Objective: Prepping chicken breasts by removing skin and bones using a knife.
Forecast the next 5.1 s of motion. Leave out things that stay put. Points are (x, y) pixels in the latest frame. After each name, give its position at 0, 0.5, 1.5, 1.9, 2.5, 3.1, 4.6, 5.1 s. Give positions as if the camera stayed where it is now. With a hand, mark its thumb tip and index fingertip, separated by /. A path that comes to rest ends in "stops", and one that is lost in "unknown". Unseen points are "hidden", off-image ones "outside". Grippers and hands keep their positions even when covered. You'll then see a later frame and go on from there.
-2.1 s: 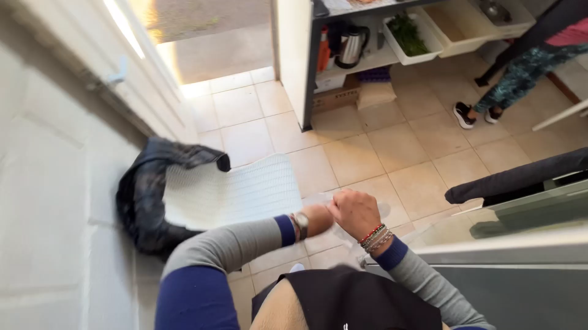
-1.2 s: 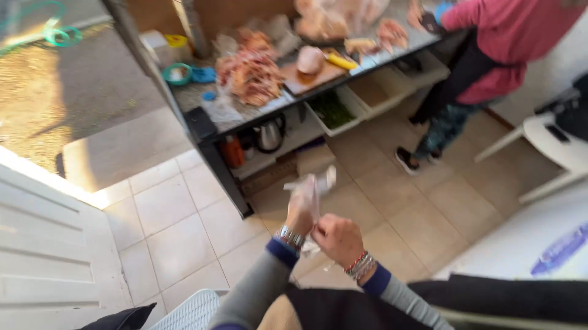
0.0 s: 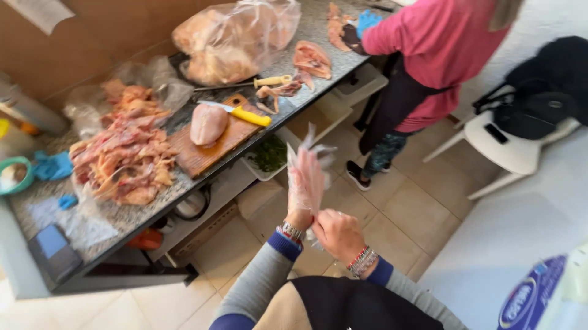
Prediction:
left hand: (290, 172)/(304, 150) (289, 162)/(313, 154) (259, 161)/(307, 133) (323, 152)/(307, 119) (321, 155)/(321, 131) (293, 147)/(292, 146) (299, 179)/(301, 174) (289, 168)/(287, 166)
right hand: (313, 221)/(319, 220) (310, 219)/(319, 217) (316, 224)/(317, 218) (328, 229)/(338, 212) (313, 197)/(321, 194) (310, 221)/(309, 188) (332, 176)/(317, 129) (313, 168)/(297, 155)

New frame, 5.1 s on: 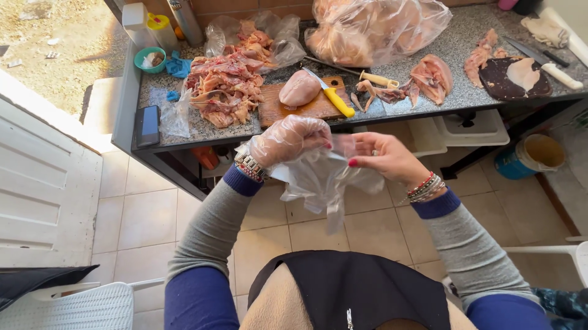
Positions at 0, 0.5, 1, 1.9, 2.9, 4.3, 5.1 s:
yellow-handled knife: (330, 93) (330, 93) (330, 93) (330, 93) (330, 93) (330, 93) (323, 73)
left hand: (327, 145)/(327, 143) (322, 154)/(321, 149) (339, 130)/(335, 106) (336, 157)/(329, 161) (365, 202)/(360, 191) (387, 249)/(396, 243) (311, 94)/(315, 89)
right hand: (352, 162)/(346, 142) (361, 155)/(361, 137) (356, 155)/(364, 146) (357, 182)/(354, 176) (340, 159)/(320, 147) (413, 154)/(413, 153) (337, 106)/(343, 98)

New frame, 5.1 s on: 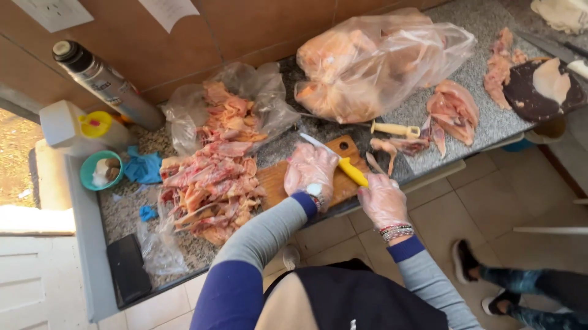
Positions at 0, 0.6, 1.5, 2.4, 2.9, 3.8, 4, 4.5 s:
bone-in chicken breast: (308, 168) (306, 184) (304, 193) (301, 197) (294, 193) (295, 196) stops
yellow-handled knife: (342, 162) (355, 162) (365, 166) (340, 196) (311, 193) (309, 196) (308, 198) (310, 201)
left hand: (321, 174)/(325, 163) (313, 166)/(303, 155) (276, 190)/(268, 187) (275, 194)/(269, 192) (271, 143)/(269, 135) (292, 175)/(280, 157) (286, 178)/(280, 161) (296, 178)/(284, 159)
right hand: (361, 190)/(367, 176) (361, 176)/(368, 170) (368, 187)/(366, 174) (352, 205)/(358, 196) (323, 206)/(331, 193) (322, 208)/(327, 196) stops

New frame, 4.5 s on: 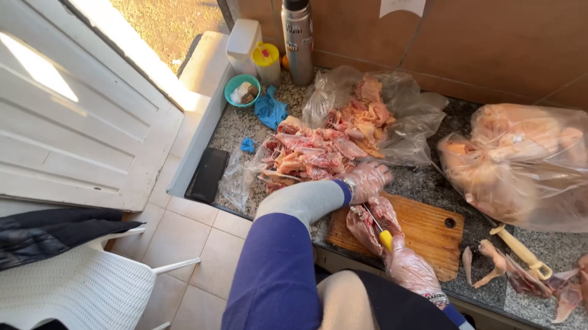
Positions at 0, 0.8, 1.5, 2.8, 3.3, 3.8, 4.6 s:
bone-in chicken breast: (372, 223) (370, 221) (371, 215) (386, 233) (383, 224) (403, 219) (401, 228)
yellow-handled knife: (383, 234) (383, 231) (380, 227) (436, 221) (440, 229) stops
left hand: (385, 204)/(387, 180) (386, 188)/(389, 182) (384, 186)/(395, 177) (382, 239)/(390, 215) (381, 217)/(366, 219) (400, 228)/(396, 216) (394, 224)/(391, 228)
right hand: (388, 247)/(399, 237) (385, 251)/(399, 240) (384, 244)/(394, 242) (437, 240)/(452, 234) (409, 253)/(402, 247) (399, 214)/(410, 199) (413, 223)/(409, 210)

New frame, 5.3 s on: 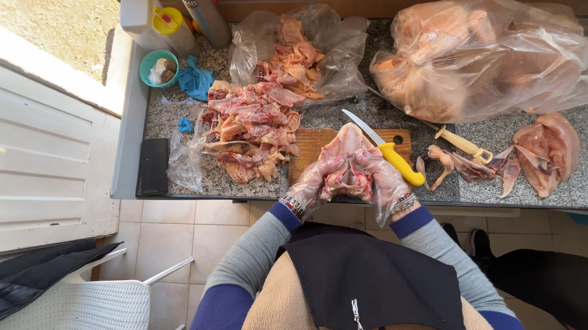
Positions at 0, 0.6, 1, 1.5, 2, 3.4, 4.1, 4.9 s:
bone-in chicken breast: (348, 163) (348, 166) (349, 171) (353, 166) (335, 147) (316, 124) (330, 137) (323, 137)
left hand: (336, 160)/(340, 166) (342, 158)/(344, 137) (337, 164)/(347, 165) (339, 160)/(347, 150) (316, 141)/(322, 132) (320, 150)/(302, 115) (315, 139)/(319, 127) (320, 137)/(313, 97)
right hand: (359, 152)/(349, 135) (366, 147)/(352, 141) (372, 151)/(352, 145) (380, 140)/(348, 132) (364, 123)/(328, 118) (321, 153)/(341, 114) (375, 115)/(345, 108) (354, 150)/(358, 128)

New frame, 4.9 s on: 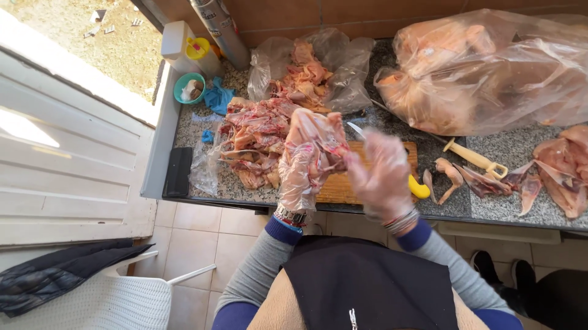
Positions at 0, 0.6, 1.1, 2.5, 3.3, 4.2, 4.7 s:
bone-in chicken breast: (317, 144) (337, 158) (328, 161) (327, 169) (332, 169) (337, 175) (338, 175)
left hand: (313, 143)/(310, 108) (317, 148)/(327, 128) (308, 155)/(311, 142) (315, 177)/(328, 151) (324, 178)/(311, 121) (321, 169)/(317, 139) (318, 157)/(320, 138)
right hand: (350, 156)/(350, 135) (355, 142)/(350, 137) (349, 139)/(321, 137) (346, 149)/(332, 145) (353, 146)/(320, 149) (355, 155)/(304, 151) (358, 155)/(315, 151)

